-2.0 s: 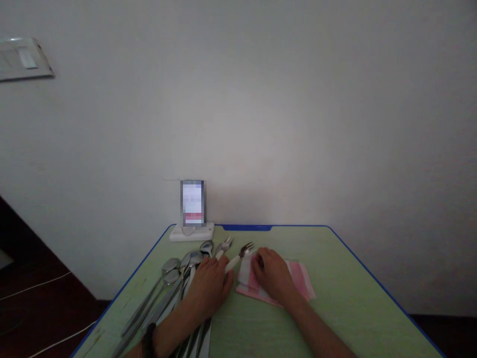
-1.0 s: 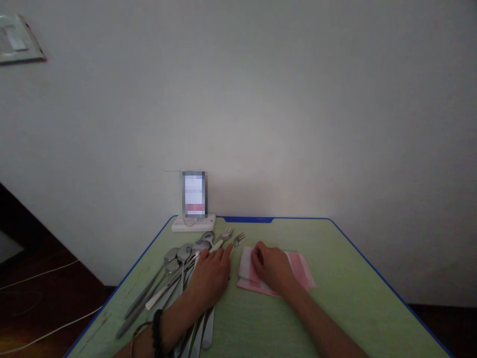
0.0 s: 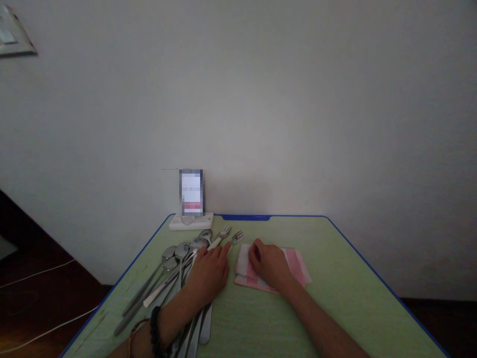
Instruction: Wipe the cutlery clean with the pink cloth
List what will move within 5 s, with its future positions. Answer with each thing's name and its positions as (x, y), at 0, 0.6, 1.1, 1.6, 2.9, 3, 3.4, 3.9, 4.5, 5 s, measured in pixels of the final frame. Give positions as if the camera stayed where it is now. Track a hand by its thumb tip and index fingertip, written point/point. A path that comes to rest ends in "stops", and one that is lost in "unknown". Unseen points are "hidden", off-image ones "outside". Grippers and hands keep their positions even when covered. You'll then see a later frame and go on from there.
pink and white striped cloth: (273, 267) (274, 277) (275, 257) (277, 241) (276, 234) (275, 240) (267, 251) (264, 250) (267, 241) (264, 240)
fork with cream handle: (228, 248) (229, 247) (229, 247) (229, 247) (241, 245) (241, 247) (246, 250) (247, 250) (243, 249) (240, 250)
left hand: (224, 259)/(232, 243) (224, 259)/(232, 244) (225, 259)/(232, 243) (224, 256)/(231, 242) (242, 257)/(242, 268) (243, 258)/(242, 264) (246, 264)/(247, 260) (248, 264)/(246, 274) (246, 259)/(245, 269) (243, 258)/(243, 268)
right hand: (253, 248)/(254, 251) (284, 260)/(279, 241) (281, 239)/(280, 241) (286, 229)/(281, 226) (274, 229)/(268, 226) (275, 231)/(267, 227) (263, 247)/(263, 244) (266, 237)/(262, 239) (268, 235)/(268, 227) (273, 241)/(279, 239)

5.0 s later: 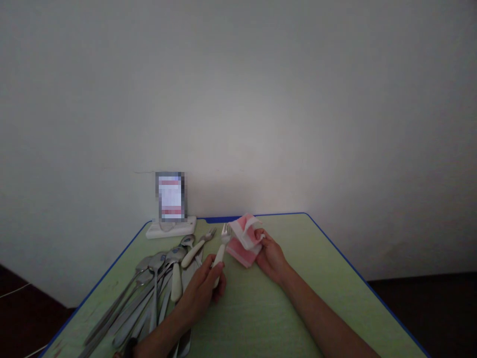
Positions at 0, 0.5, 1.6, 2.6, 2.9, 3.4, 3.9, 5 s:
pink and white striped cloth: (244, 240) (250, 242) (240, 243) (253, 229) (244, 237) (247, 235) (250, 229) (244, 241)
fork with cream handle: (221, 253) (220, 252) (218, 252) (233, 255) (234, 254) (225, 251) (226, 251) (238, 261)
left hand: (223, 260)/(224, 271) (223, 259)/(224, 269) (221, 259)/(221, 267) (228, 268)/(235, 274) (230, 269)/(234, 279) (226, 262)/(227, 254) (226, 263)/(227, 248) (235, 292)/(241, 300)
right hand: (255, 240)/(260, 238) (257, 226)/(251, 226) (235, 263)/(228, 243) (268, 223)/(254, 222) (258, 232)/(248, 229) (258, 232)/(250, 228) (272, 222)/(253, 225) (249, 241)/(246, 239)

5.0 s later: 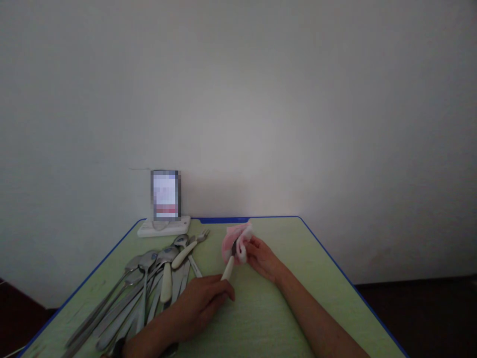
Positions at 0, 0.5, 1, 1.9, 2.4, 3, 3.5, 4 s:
left hand: (226, 293)/(232, 301) (226, 292)/(233, 300) (226, 289)/(234, 293) (222, 280)/(227, 258) (225, 285)/(229, 261) (226, 287)/(230, 260) (224, 271)/(226, 251) (225, 287)/(230, 257)
right hand: (242, 242)/(239, 240) (241, 251)/(237, 242) (240, 244)/(240, 241) (244, 241)/(244, 236) (243, 243)/(242, 238) (245, 234)/(242, 235) (247, 231)/(239, 233) (241, 245)/(243, 239)

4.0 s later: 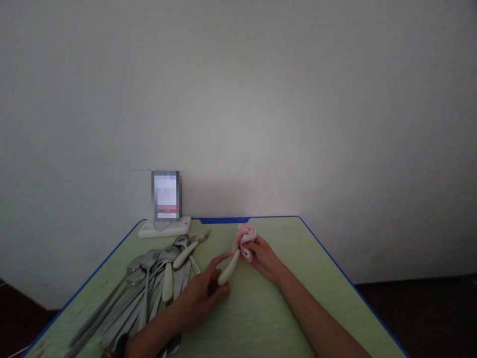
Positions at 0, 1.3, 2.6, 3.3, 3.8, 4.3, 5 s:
left hand: (226, 286)/(230, 256) (226, 290)/(233, 288) (226, 293)/(235, 289) (226, 289)/(235, 283) (216, 284)/(235, 269) (223, 290)/(237, 266) (228, 304)/(239, 279)
right hand: (242, 244)/(243, 239) (245, 231)/(241, 235) (240, 242)/(238, 243) (246, 233)/(240, 238) (243, 235)/(238, 238) (240, 241)/(239, 240) (238, 244)/(237, 243)

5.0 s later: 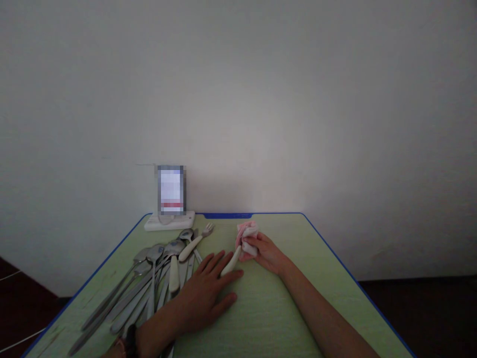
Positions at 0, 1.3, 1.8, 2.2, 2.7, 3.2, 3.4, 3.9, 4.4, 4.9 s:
pink and white striped cloth: (247, 242) (247, 242) (247, 241) (248, 242) (247, 241) (245, 233) (246, 231) (251, 231) (249, 226) (248, 224)
fork with cream handle: (237, 255) hidden (236, 254) (237, 254) (238, 254) (235, 250) (236, 248) (236, 250) (225, 242) (231, 253)
right hand: (243, 238)/(241, 238) (244, 238)/(241, 237) (244, 238)/(241, 237) (244, 239)/(241, 238) (244, 238)/(242, 238) (243, 232)/(240, 232) (246, 225)/(242, 229) (259, 215)/(248, 219) (255, 218)/(249, 217) (255, 219)/(253, 215)

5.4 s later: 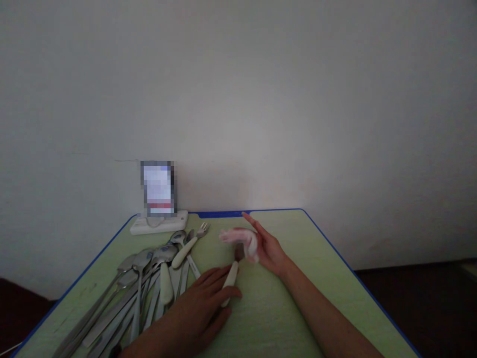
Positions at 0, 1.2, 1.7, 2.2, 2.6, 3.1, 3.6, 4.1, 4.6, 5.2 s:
fork with cream handle: (233, 272) (230, 261) (234, 263) (233, 259) (234, 263) stops
left hand: (225, 308)/(242, 298) (221, 304)/(240, 281) (223, 306)/(241, 287) (221, 303)/(241, 274) (222, 301)/(241, 277) (225, 299)/(240, 275) (227, 304)/(243, 280) (227, 304)/(243, 279) (227, 303)/(242, 274) (227, 305)/(244, 281)
right hand: (255, 220)/(242, 217) (256, 218)/(239, 221) (241, 245)/(235, 239) (240, 241)/(236, 237) (240, 241)/(237, 235) (251, 220)/(239, 223) (243, 233)/(235, 232) (244, 229)/(236, 231) (246, 225)/(234, 230) (243, 232)/(236, 234)

